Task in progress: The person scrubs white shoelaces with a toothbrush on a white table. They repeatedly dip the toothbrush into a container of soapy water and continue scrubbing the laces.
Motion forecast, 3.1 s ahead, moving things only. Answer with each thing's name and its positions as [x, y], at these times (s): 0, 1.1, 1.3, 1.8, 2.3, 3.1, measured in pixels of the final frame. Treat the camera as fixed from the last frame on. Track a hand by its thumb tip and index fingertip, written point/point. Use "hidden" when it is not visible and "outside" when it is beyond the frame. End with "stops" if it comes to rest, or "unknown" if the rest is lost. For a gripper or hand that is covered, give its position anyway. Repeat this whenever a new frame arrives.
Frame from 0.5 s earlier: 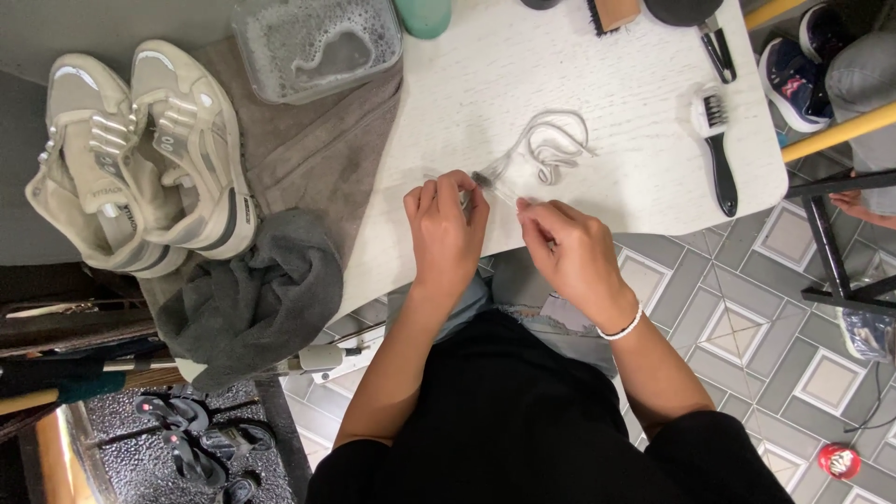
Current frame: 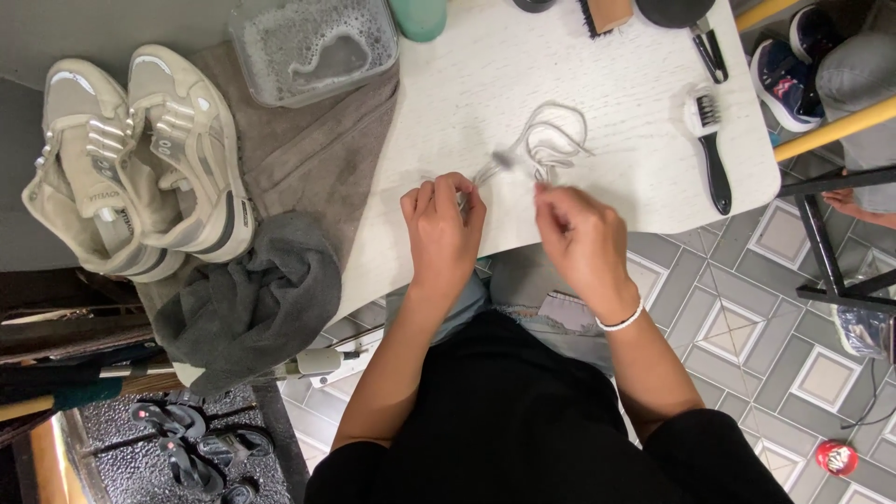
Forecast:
clear toothbrush with dark bristles: [528, 181] [510, 193] [516, 188] [510, 197] [519, 189] [516, 192]
right hand: [540, 201]/[535, 207] [525, 210]/[518, 218] [531, 206]/[524, 214] [529, 213]/[522, 225] [531, 206]/[525, 217] [528, 211]/[529, 219]

